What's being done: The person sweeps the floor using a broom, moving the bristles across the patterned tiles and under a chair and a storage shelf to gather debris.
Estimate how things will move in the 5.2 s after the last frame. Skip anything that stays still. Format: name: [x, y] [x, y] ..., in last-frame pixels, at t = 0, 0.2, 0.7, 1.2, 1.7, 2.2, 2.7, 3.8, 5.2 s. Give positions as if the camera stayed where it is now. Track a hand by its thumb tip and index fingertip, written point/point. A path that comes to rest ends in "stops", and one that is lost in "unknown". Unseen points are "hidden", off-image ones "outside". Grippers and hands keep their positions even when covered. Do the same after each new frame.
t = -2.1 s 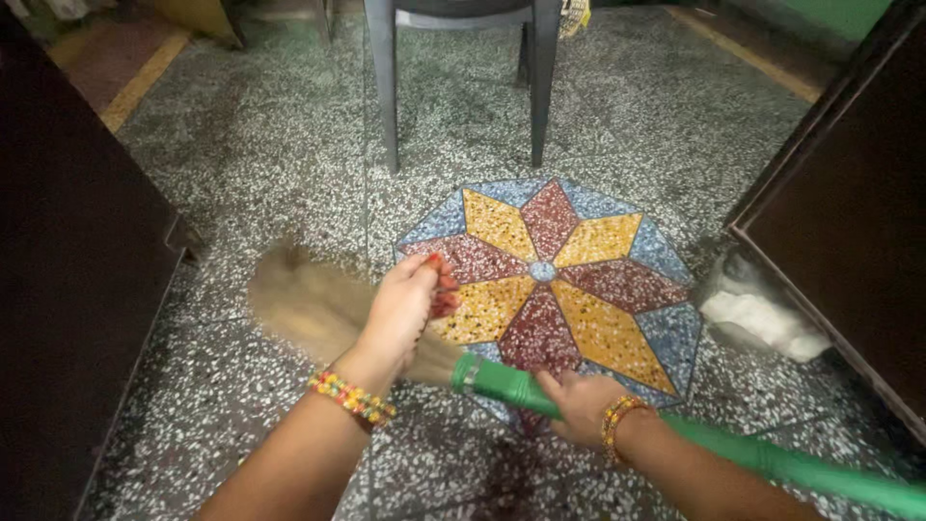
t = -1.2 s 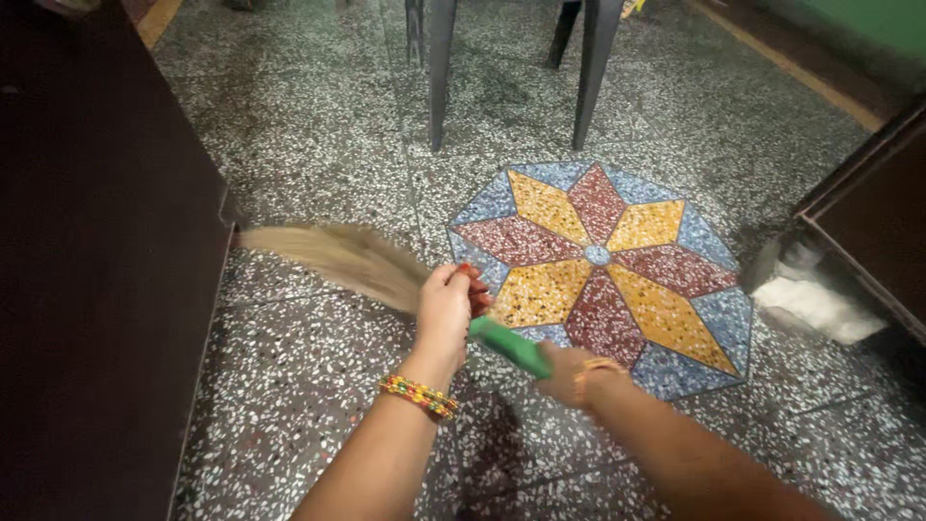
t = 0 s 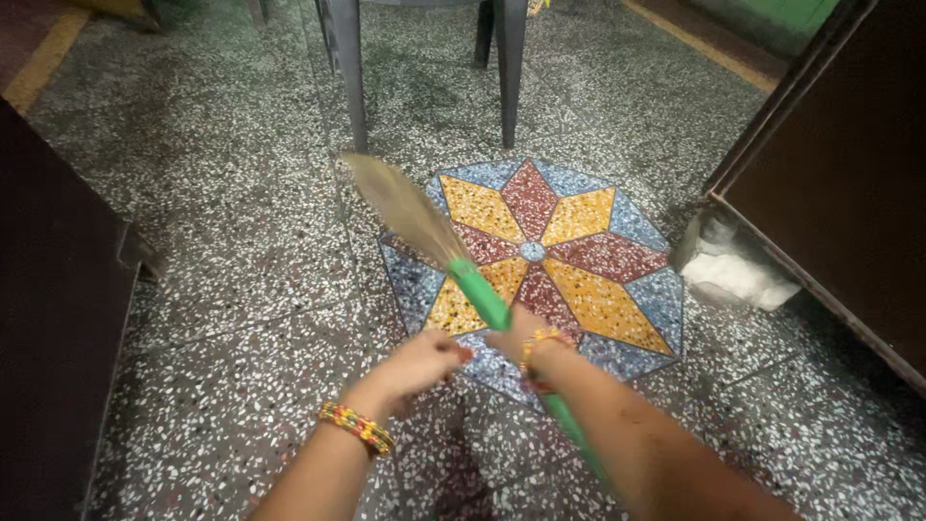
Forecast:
grass broom with green handle: [475, 287] [438, 266] [489, 390] [432, 263] [418, 272] [463, 247] [466, 223] [467, 212] [367, 220]
left hand: [469, 358]/[463, 360] [474, 421]/[480, 405] [365, 482]/[363, 471] [345, 414]/[357, 377] [302, 384]/[310, 360] [301, 359]/[274, 352] [295, 336]/[294, 334] [381, 303]/[362, 306] [316, 208]/[311, 209]
right hand: [489, 339]/[516, 317] [429, 321]/[454, 320] [423, 403]/[442, 428] [393, 292]/[396, 301] [348, 307]/[356, 322] [428, 260]/[433, 266] [424, 241]/[432, 250] [426, 236]/[442, 240] [342, 259]/[352, 271]

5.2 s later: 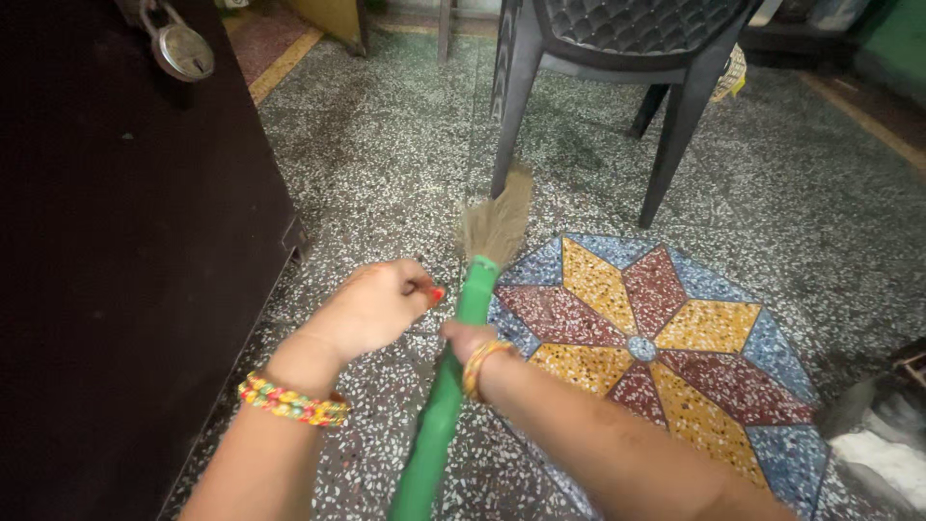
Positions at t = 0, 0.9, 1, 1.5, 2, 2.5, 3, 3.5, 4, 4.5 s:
grass broom with green handle: [476, 294] [579, 257] [581, 259] [585, 283] [508, 276] [545, 277] [576, 379] [408, 459] [421, 355] [510, 383]
left hand: [432, 297]/[428, 293] [438, 285]/[436, 278] [447, 288]/[444, 277] [486, 289]/[473, 273] [480, 249]/[496, 259] [545, 295]/[544, 279] [486, 264]/[493, 256] [416, 271]/[427, 263] [324, 271]/[336, 259] [315, 242]/[323, 231]
right hand: [441, 327]/[447, 338] [594, 281]/[606, 297] [605, 281]/[612, 299] [646, 342]/[654, 352] [558, 373]/[575, 340] [582, 329]/[565, 267] [661, 397]/[578, 374] [410, 502]/[370, 479] [446, 391]/[420, 348] [537, 408]/[506, 369]

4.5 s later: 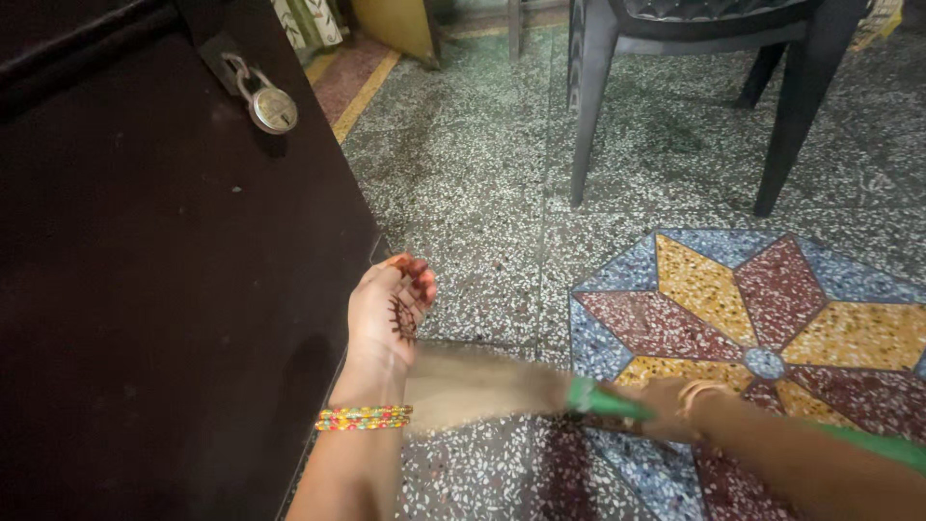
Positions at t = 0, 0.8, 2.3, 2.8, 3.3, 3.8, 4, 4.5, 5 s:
grass broom with green handle: [605, 401] [665, 384] [626, 343] [688, 375] [765, 447] [824, 391] [779, 357] [869, 396] outside
left hand: [398, 269]/[405, 258] [458, 289]/[466, 282] [615, 196]/[619, 193] [623, 210]/[628, 207] [661, 185]/[670, 179] [644, 194]/[653, 189] [651, 214]/[659, 209] [729, 319]/[730, 324] [791, 345]/[788, 351]
right hand: [637, 430]/[600, 385] [693, 412]/[650, 365] [648, 373]/[631, 329] [719, 415]/[691, 361] [804, 463]/[782, 397] [845, 441]/[854, 386] [784, 396]/[809, 342] [857, 432]/[892, 405] outside

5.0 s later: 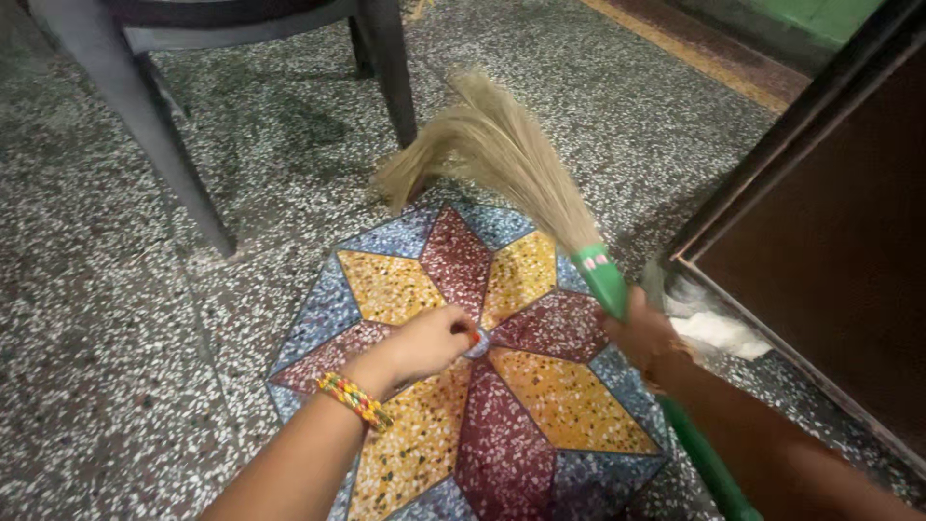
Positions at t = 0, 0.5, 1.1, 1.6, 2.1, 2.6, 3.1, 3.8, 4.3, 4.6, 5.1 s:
grass broom with green handle: [605, 284] [603, 275] [413, 306] [407, 386] [349, 277] [350, 344] [458, 278] [554, 251] [531, 172] [529, 142] [575, 208]
left hand: [470, 342]/[471, 342] [486, 403]/[464, 375] [301, 399]/[275, 373] [247, 460]/[210, 460] [249, 373]/[208, 391] [214, 440]/[171, 461] [353, 348]/[334, 341] [366, 293]/[374, 260] [446, 280]/[434, 261] [470, 290]/[447, 263] [453, 309]/[435, 310]
right hand: [604, 326]/[632, 311] [573, 273]/[584, 290] [449, 351]/[445, 350] [432, 339]/[420, 338] [423, 340]/[411, 340] [430, 336]/[421, 333] [414, 328]/[417, 339] [456, 264]/[446, 273] [466, 208]/[461, 216] [478, 197]/[475, 207] [503, 252]/[500, 261]

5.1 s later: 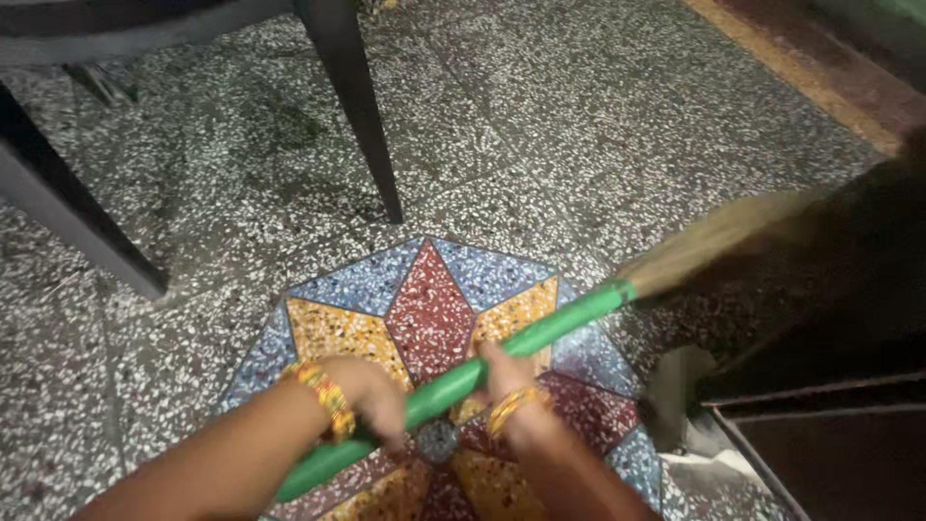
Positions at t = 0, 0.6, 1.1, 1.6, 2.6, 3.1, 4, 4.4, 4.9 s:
grass broom with green handle: [582, 311] [612, 320] [546, 258] [601, 274] [484, 212] [470, 166] [529, 231] [557, 168] [639, 259]
dark grey plastic chair: [145, 32] [145, 32] [145, 32] [145, 32] [210, 15] [240, 26] [298, 0] stops
left hand: [394, 456]/[379, 437] [510, 247]/[497, 249] [470, 203]/[474, 199] [403, 128]/[391, 88] [299, 45]/outside [327, 57]/[334, 1] [389, 175]/[400, 142] [402, 162]/[411, 135] [438, 155]/[458, 119]
right hand: [483, 348]/[480, 356] [562, 316]/[549, 320] [509, 316]/[508, 323] [539, 281]/[531, 284] [429, 223]/[423, 230] [426, 194]/[419, 199] [443, 220]/[445, 234] [496, 161]/[487, 170] [590, 182]/[583, 195]

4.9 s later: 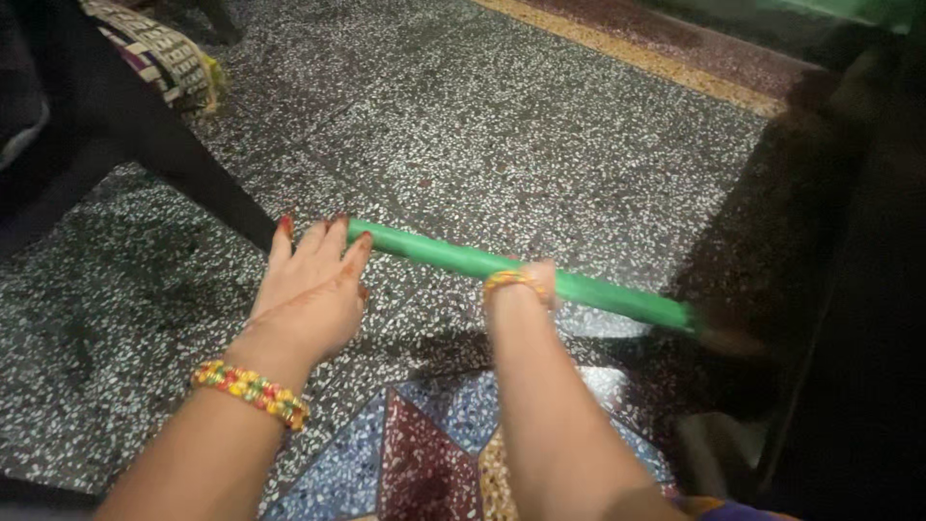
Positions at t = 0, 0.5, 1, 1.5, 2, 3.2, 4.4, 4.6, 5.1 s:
grass broom with green handle: [637, 305] [698, 235] [509, 220] [561, 186] [469, 234] [505, 228] [418, 236] [394, 213] [399, 249]
left hand: [361, 286]/[367, 229] [391, 298]/[390, 266] [411, 291]/[410, 261] [382, 299]/[380, 273] [368, 282]/[358, 258] [348, 308]/[345, 280] [347, 327]/[340, 298] [312, 340]/[306, 304] [183, 389]/[181, 351]
right hand: [547, 235]/[543, 247] [580, 261]/[576, 268] [487, 286]/[488, 291] [489, 217]/[492, 227] [420, 312]/[446, 307] [461, 313]/[488, 297] [410, 338]/[429, 317] [393, 301]/[399, 296] [324, 288]/[327, 295]

